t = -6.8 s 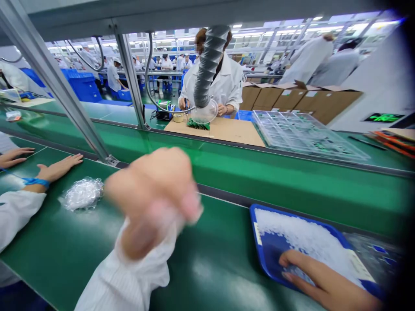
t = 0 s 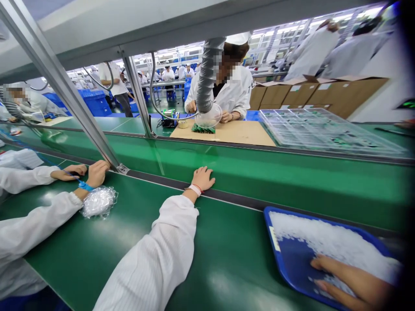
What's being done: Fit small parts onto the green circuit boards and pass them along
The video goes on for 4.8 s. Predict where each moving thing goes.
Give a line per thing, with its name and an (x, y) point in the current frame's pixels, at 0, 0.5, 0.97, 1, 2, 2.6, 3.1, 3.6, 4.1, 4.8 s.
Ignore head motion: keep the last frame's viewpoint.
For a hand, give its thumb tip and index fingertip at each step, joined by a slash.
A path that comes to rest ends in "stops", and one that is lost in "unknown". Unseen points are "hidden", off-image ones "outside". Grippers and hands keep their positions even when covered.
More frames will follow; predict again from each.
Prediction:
left hand: (214, 179)/(212, 171) (214, 179)/(212, 171) (215, 178)/(214, 173) (215, 178)/(214, 173) (214, 179)/(213, 173) (214, 179)/(213, 173) (214, 179)/(213, 173) (214, 179)/(213, 173) (214, 178)/(213, 173) (258, 189)/(253, 185)

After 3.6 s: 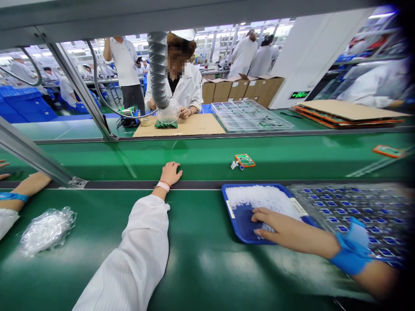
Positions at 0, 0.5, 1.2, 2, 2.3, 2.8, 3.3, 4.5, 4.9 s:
green circuit board in orange housing: (245, 161) (245, 161) (245, 161) (209, 160) (199, 164) (190, 199) (201, 222) (198, 229) (201, 232)
left hand: (181, 171)/(180, 166) (181, 171)/(180, 166) (216, 171)/(212, 169) (198, 165)/(189, 159) (194, 166)/(185, 159) (194, 199)/(186, 186) (200, 230)/(199, 211) (201, 219)/(202, 224) (200, 218)/(200, 222)
right hand: (256, 228)/(251, 225) (256, 226)/(251, 222) (256, 228)/(253, 225) (252, 221)/(250, 221) (256, 212)/(253, 216) (259, 217)/(260, 219) (259, 212)/(257, 215) (205, 220)/(205, 224) (204, 219)/(204, 225)

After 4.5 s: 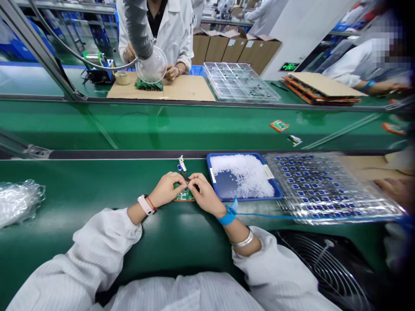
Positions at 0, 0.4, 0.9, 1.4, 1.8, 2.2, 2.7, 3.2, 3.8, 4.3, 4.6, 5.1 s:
green circuit board in orange housing: (185, 194) (189, 197) (196, 195) (198, 195) (199, 199) (198, 197) hidden (178, 132) (162, 134) (156, 133) stops
green circuit board in orange housing: (279, 126) (279, 126) (279, 126) (279, 126) (279, 126) (279, 126) (279, 126) (279, 126) (250, 118) outside stops
left hand: (187, 185)/(187, 188) (185, 184)/(185, 187) (188, 203)/(187, 179) (190, 197)/(189, 181) (188, 181)/(189, 183) (183, 183)/(183, 185) (174, 163)/(174, 158) (159, 137)/(152, 126) (159, 136)/(156, 128) (161, 139)/(160, 136) stops
right hand: (190, 185)/(189, 189) (189, 185)/(189, 190) (235, 173)/(234, 177) (227, 173)/(226, 178) (192, 180)/(191, 185) (189, 182)/(189, 188) (201, 173)/(197, 177) (202, 175)/(197, 187) (221, 132)/(221, 132) (182, 176)/(182, 171) stops

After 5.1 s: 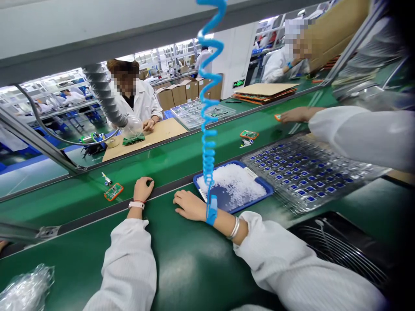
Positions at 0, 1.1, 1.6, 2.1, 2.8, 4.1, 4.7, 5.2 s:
green circuit board in orange housing: (249, 135) (249, 135) (249, 135) (249, 135) (249, 135) (188, 156) (145, 171) (140, 177)
left hand: (153, 181)/(153, 181) (169, 185)/(167, 181) (171, 186)/(170, 185) (172, 186)/(169, 187) (169, 182)/(163, 188) (193, 166)/(188, 160) (163, 171)/(155, 168) (163, 180)/(152, 172)

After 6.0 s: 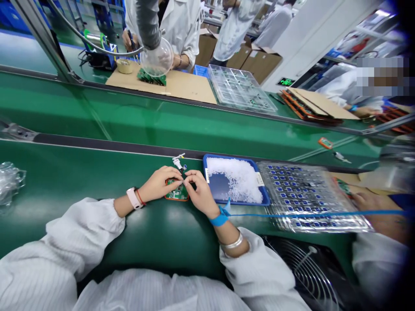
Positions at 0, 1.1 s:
right hand: (186, 182)/(185, 186) (220, 172)/(220, 174)

